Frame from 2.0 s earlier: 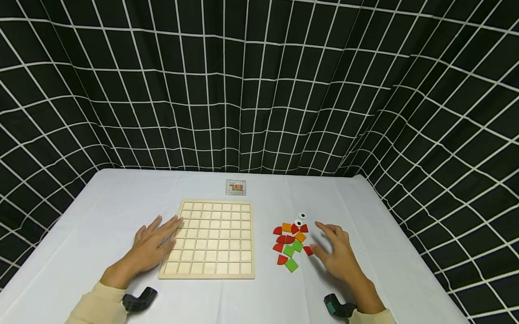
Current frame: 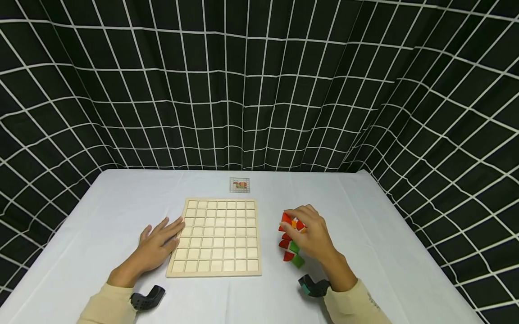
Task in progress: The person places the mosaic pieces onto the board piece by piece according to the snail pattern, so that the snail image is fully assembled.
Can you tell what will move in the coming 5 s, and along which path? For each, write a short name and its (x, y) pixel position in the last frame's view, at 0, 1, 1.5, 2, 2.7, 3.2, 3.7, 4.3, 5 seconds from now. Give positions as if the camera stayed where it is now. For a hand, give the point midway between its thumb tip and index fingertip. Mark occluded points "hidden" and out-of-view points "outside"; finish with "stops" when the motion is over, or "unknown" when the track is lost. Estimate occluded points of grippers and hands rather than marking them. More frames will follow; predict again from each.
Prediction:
red quarter-circle tile: (286, 219) (246, 208) (243, 219) (241, 220) stops
right hand: (288, 220) (246, 207) (244, 219) (242, 221) (242, 220) (252, 209) (285, 201) (301, 229) (289, 258)

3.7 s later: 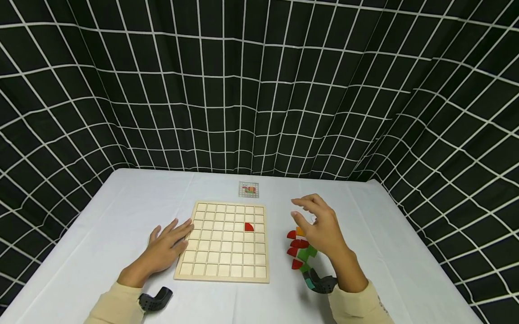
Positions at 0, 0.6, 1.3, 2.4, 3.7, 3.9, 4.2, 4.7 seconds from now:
red quarter-circle tile: (297, 265) (297, 265) (297, 263) (299, 265) (263, 239) (257, 236) (251, 235) (249, 238)
right hand: (297, 208) (312, 236) (298, 266) (299, 267) (263, 240) (257, 238) (251, 237) (250, 239)

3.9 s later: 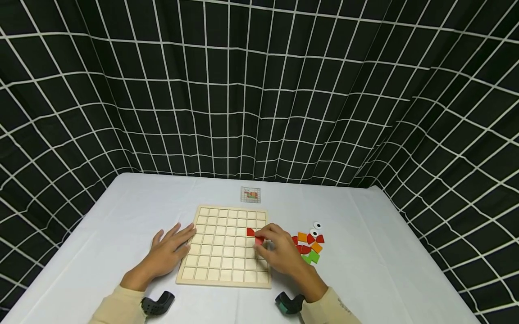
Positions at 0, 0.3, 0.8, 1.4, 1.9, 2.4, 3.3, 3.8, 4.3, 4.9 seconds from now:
right hand: (259, 242) (254, 241) (252, 243) (253, 242) (253, 241) (254, 237) (306, 222) (323, 236) (320, 245) (324, 247)

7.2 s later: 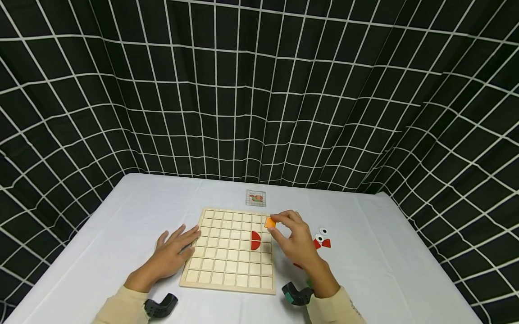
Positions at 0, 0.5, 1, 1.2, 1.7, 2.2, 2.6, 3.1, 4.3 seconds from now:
orange square tile: (270, 222) (253, 220) (247, 229) (247, 231) stops
right hand: (274, 223) (257, 221) (251, 229) (250, 231) (249, 233) (250, 233) (254, 230) (274, 227) (317, 236)

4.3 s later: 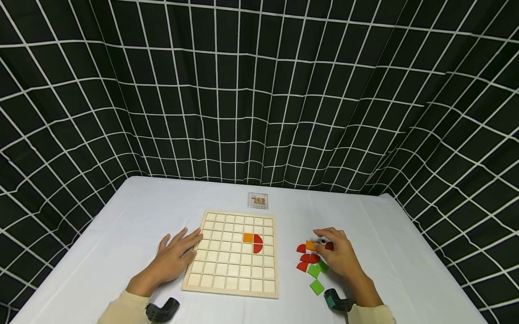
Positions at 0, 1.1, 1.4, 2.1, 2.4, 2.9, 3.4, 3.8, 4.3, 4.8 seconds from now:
orange square tile: (311, 245) (310, 243) (310, 242) (308, 234) (302, 231) (285, 230) (265, 232) (251, 238) (247, 243) (247, 246)
right hand: (320, 239) (314, 243) (316, 243) (314, 236) (308, 234) (290, 233) (269, 235) (255, 239) (252, 245) (251, 248)

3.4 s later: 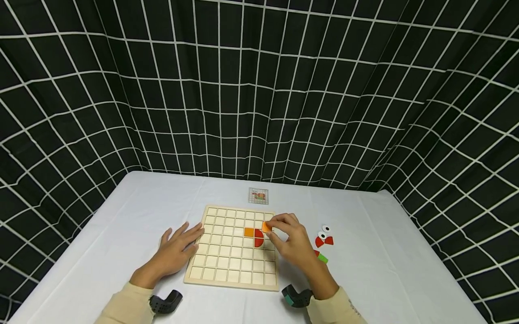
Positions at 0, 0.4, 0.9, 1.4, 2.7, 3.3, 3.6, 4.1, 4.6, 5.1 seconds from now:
orange square tile: (267, 227) (253, 233) (249, 238) stops
right hand: (271, 230) (257, 234) (253, 239) (252, 242) (261, 231) (310, 221) (331, 221) (338, 233) (334, 238) (334, 239)

